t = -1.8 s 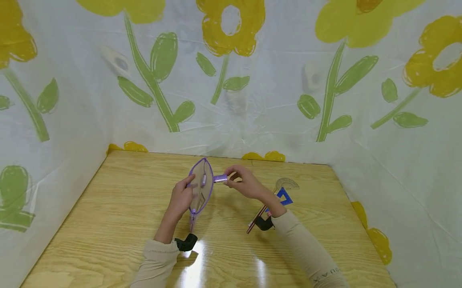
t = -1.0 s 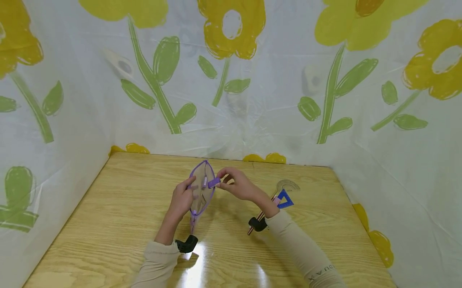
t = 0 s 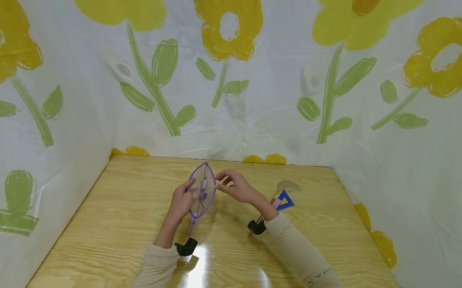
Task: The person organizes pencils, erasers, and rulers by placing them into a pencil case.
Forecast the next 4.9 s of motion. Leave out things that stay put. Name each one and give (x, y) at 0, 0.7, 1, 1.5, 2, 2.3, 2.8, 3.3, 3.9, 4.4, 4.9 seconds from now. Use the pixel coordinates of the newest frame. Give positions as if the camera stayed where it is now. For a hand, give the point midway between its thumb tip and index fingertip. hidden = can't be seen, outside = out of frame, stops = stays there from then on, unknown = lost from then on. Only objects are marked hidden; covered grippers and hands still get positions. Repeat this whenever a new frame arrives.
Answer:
yellow pencil: (264, 213) (264, 213) (264, 213) (264, 213) (264, 213) (264, 213) (264, 213) (264, 213) (260, 209) (255, 205) (251, 203)
right hand: (214, 184) (217, 186) (220, 190) (231, 194) (241, 200) (251, 200) (268, 199) (271, 197) (268, 190) (259, 185) (255, 188)

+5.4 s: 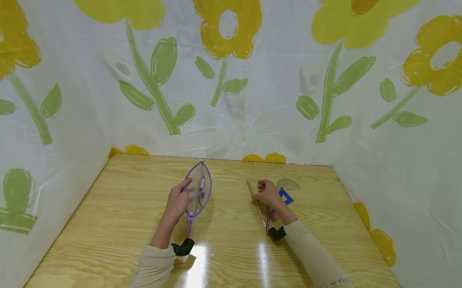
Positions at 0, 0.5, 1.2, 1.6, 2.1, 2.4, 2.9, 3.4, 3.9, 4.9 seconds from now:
yellow pencil: (256, 204) (258, 202) (257, 200) (253, 199) (247, 193) (241, 190) (235, 186) (230, 177) (214, 181) (197, 187)
right hand: (255, 189) (255, 189) (252, 190) (251, 186) (246, 181) (242, 179) (237, 175) (233, 168) (213, 173) (194, 178)

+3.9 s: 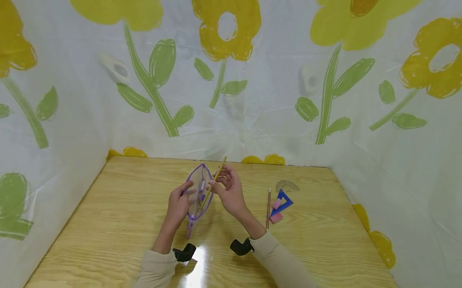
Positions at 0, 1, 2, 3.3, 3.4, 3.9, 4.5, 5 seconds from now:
yellow pencil: (213, 184) (197, 190) (192, 195) (194, 196) stops
right hand: (212, 176) (193, 181) (190, 180) (220, 192) (224, 193) (243, 198) (264, 198) (270, 202)

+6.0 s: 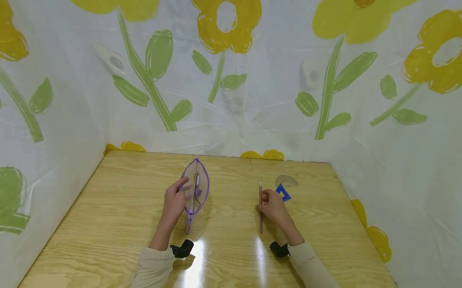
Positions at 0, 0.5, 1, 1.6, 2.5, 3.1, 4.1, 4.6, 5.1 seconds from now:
red striped pencil: (261, 208) (258, 208) (260, 208) (257, 205) (240, 196) (228, 184) (199, 188) (193, 188) (192, 194)
right hand: (258, 200) (255, 203) (257, 202) (255, 196) (242, 185) (232, 174) (199, 182) (195, 178) (198, 180)

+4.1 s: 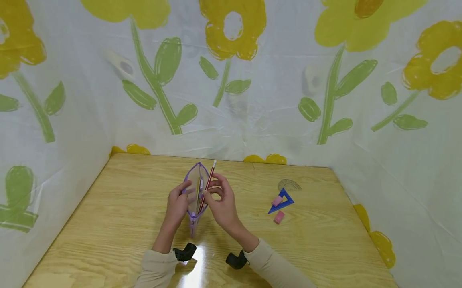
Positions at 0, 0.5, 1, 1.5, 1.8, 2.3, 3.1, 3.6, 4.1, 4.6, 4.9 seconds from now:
red striped pencil: (206, 188) (200, 188) (198, 194) (199, 195) (199, 195) (199, 195) stops
right hand: (205, 184) (200, 180) (203, 182) (218, 196) (231, 202) (253, 204) (278, 200) (281, 200) (279, 201) (277, 203) (277, 205)

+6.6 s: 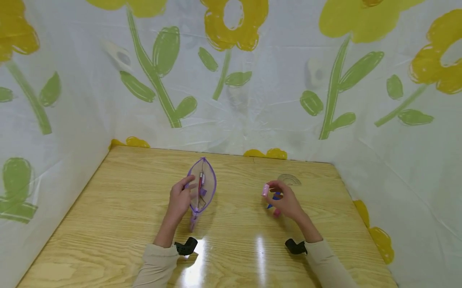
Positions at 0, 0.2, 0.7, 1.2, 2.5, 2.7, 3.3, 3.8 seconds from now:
light pink eraser: (266, 190) (260, 191) (241, 191) (218, 187) (201, 203) stops
right hand: (265, 193) (259, 193) (239, 194) (217, 189) (205, 196) (207, 196) (221, 198) (239, 206)

